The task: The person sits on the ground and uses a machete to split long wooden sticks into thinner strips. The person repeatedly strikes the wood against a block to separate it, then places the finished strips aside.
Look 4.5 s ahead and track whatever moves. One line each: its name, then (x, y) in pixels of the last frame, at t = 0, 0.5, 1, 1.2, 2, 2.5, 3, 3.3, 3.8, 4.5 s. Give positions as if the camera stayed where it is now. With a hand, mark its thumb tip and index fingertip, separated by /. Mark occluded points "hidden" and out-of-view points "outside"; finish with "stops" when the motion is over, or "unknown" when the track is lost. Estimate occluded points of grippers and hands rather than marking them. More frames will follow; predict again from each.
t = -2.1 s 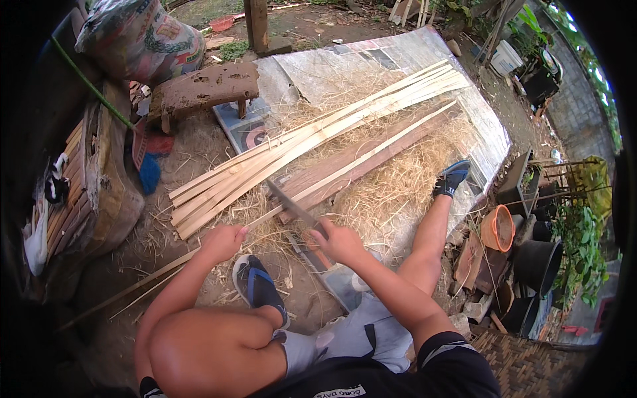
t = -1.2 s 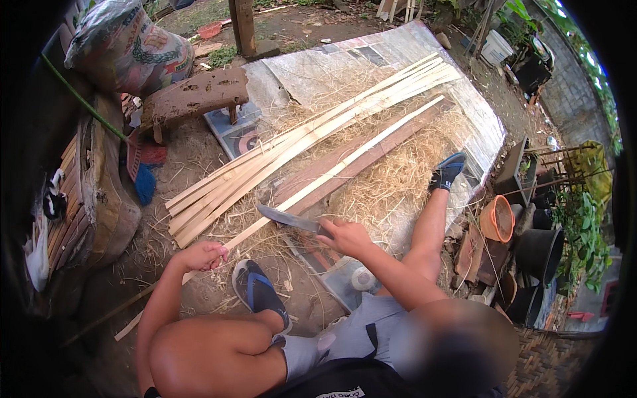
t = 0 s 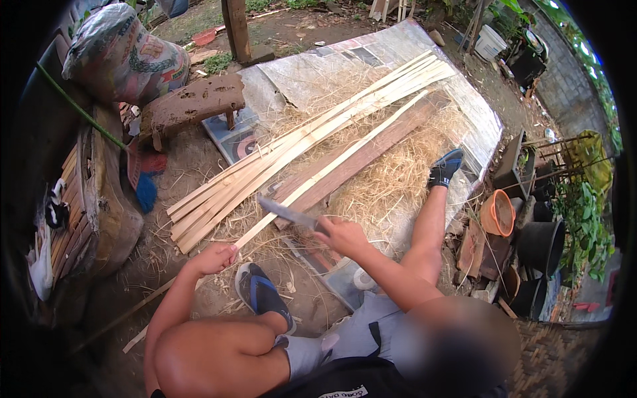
machete with black handle: (294, 216) (327, 188) (349, 179) (342, 176) (377, 162) (362, 176) (307, 212) (375, 175) (388, 168) (288, 224)
long thin bamboo strip: (274, 215) (276, 217) (284, 209) (275, 213) (267, 221) (267, 226) (273, 224) (276, 224) (273, 221) (260, 229)
left hand: (232, 246)/(229, 262) (235, 253)/(227, 260) (241, 246)/(231, 251) (244, 237)/(235, 246) (219, 255)/(215, 265) (237, 255)/(231, 257) (257, 245)/(249, 247) (247, 254)/(238, 249) (245, 244)/(236, 251) (255, 237)/(247, 239)
right hand: (318, 231)/(328, 222) (337, 209)/(349, 205) (354, 200)/(364, 198) (345, 203)/(355, 202) (379, 181)/(390, 181) (364, 200)/(374, 199) (319, 237)/(329, 227) (371, 199)/(381, 202) (383, 190)/(393, 190) (310, 244)/(316, 229)

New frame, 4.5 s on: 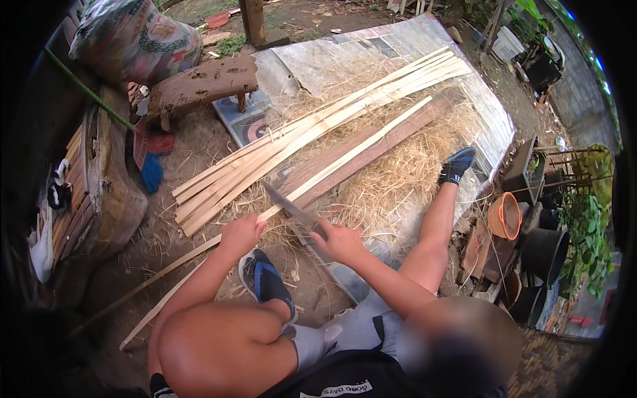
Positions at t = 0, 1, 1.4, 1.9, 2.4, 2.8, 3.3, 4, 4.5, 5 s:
machete with black handle: (296, 211) (302, 213) (328, 191) (292, 219) (297, 213) (290, 224) (289, 226) (303, 211) (287, 228) (388, 166)
long thin bamboo strip: (267, 214) (264, 214) (256, 220) (260, 216) (259, 223) (255, 224) (252, 227) (253, 223) (252, 228) (238, 231)
left hand: (261, 222)/(253, 224) (237, 231)/(232, 248) (208, 251)/(202, 270) (254, 223)/(245, 227) (253, 229)/(246, 237) (247, 230)/(241, 246) (245, 231)/(238, 247) (254, 229)/(244, 229) (256, 225)/(250, 245) (228, 237)/(222, 256)
right hand: (317, 232)/(324, 217) (331, 219)/(339, 211) (347, 211)/(353, 198) (313, 241)/(320, 225) (317, 234)/(326, 219) (313, 243)/(321, 226) (326, 227)/(334, 213) (322, 235)/(329, 220) (315, 237)/(324, 226) (389, 188)/(397, 188)

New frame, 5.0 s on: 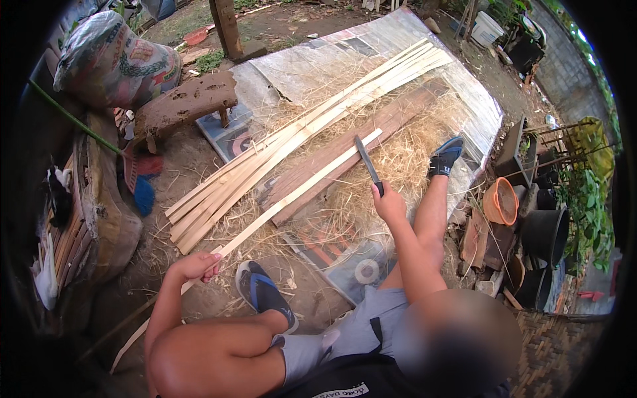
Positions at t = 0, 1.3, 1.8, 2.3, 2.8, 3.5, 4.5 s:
machete with black handle: (369, 165) (299, 208) (338, 175) (365, 160) (358, 170) (334, 175) (339, 181)
long thin bamboo strip: (229, 248) (236, 238) (231, 243) (221, 260) (223, 248) (219, 264) (203, 261)
left hand: (219, 255)/(216, 273) (242, 239)/(232, 243) (234, 243)/(231, 256) (215, 263)/(215, 281) (238, 240)/(232, 244) (235, 252)/(231, 261) (209, 255)/(207, 272)
right hand: (372, 187)/(381, 186) (314, 232)/(322, 217) (348, 197)/(356, 191) (373, 182)/(380, 179) (360, 193)/(370, 189) (346, 200)/(354, 189) (344, 209)/(351, 198)

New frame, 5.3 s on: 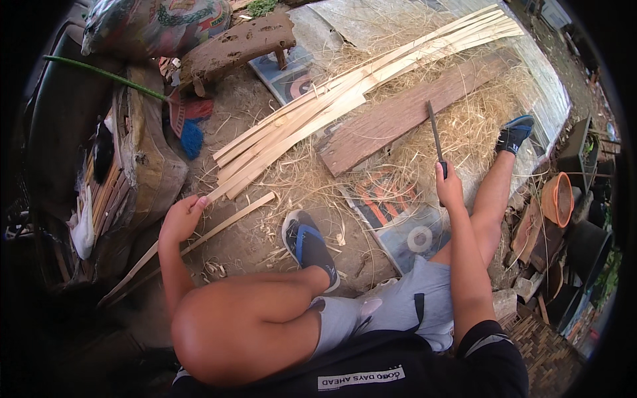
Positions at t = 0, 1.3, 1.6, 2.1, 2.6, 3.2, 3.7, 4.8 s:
machete with black handle: (437, 141) (439, 140) (434, 138) (452, 125) (371, 169) (393, 133) (373, 150) (347, 170)
long thin bamboo strip: (217, 194) (200, 201) stops
long thin bamboo strip: hidden (371, 64) (363, 9) (467, 44) (437, 97) (436, 104) (432, 103) (428, 100)
left hand: (205, 202)/(200, 210) (250, 171)/(241, 169) (202, 131)/(202, 145) (323, 129)/(316, 142) (374, 123)/(360, 115) (425, 115)/(421, 111) (422, 115)/(421, 110) (427, 103)/(417, 111)
right hand: (438, 165)/(444, 160) (437, 163)/(444, 158) (433, 163)/(438, 162) (433, 153)/(447, 143) (366, 191)/(368, 181) (387, 184)/(388, 171) (376, 206)/(377, 191) (357, 202)/(357, 205)

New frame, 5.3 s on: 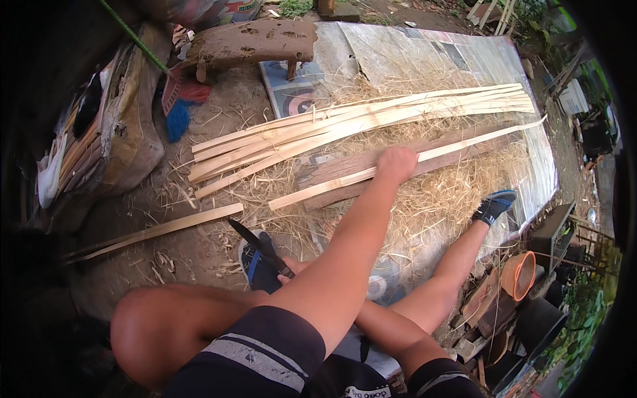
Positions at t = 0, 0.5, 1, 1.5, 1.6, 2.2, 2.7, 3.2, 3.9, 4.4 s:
machete with black handle: (262, 249) (319, 208) (264, 233) (353, 182) (324, 202) (361, 166) (357, 176) (275, 228) (314, 199) (331, 207)
long thin bamboo strip: (420, 157) (419, 158) (409, 150) (407, 151) (423, 155) (411, 150) (417, 152) (416, 153) (412, 154) (414, 160)
left hand: (419, 160)/(404, 166) (420, 165)/(410, 155) (408, 157)/(397, 148) (406, 158)/(394, 158) (421, 160)/(410, 160) (413, 153)/(398, 156) (418, 152)/(402, 154) (414, 157)/(399, 160) (412, 164)/(406, 151) (392, 150)/(380, 129)
right hand: (288, 268)/(293, 262) (301, 245)/(303, 245) (277, 266)/(284, 263) (335, 240)/(332, 231) (329, 240)/(328, 232) (330, 224)/(333, 217) (335, 230)/(331, 221) (283, 259)/(286, 247) (289, 237)/(293, 232) (337, 238)/(349, 223)

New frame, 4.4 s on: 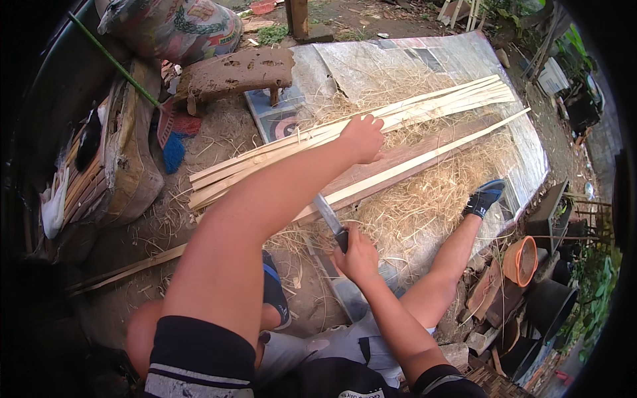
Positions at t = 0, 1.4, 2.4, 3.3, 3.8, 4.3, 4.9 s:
machete with black handle: (330, 218) (390, 189) (418, 184) (318, 218) (370, 195) (422, 187) (421, 190)
long thin bamboo strip: (403, 167) (338, 193) (330, 197) (326, 201) (326, 199) (331, 198) (314, 203)
left hand: (382, 160)/(370, 142) (268, 220)/(269, 229) (245, 240)/(240, 242) (267, 227)/(262, 239) (253, 227)/(251, 240) (263, 231)/(257, 226) (244, 230)/(239, 235)
right hand: (338, 246)/(348, 232) (390, 213)/(399, 214) (410, 207)/(419, 210) (336, 240)/(349, 229) (372, 222)/(385, 214) (417, 208)/(425, 213) (411, 213)/(419, 214)

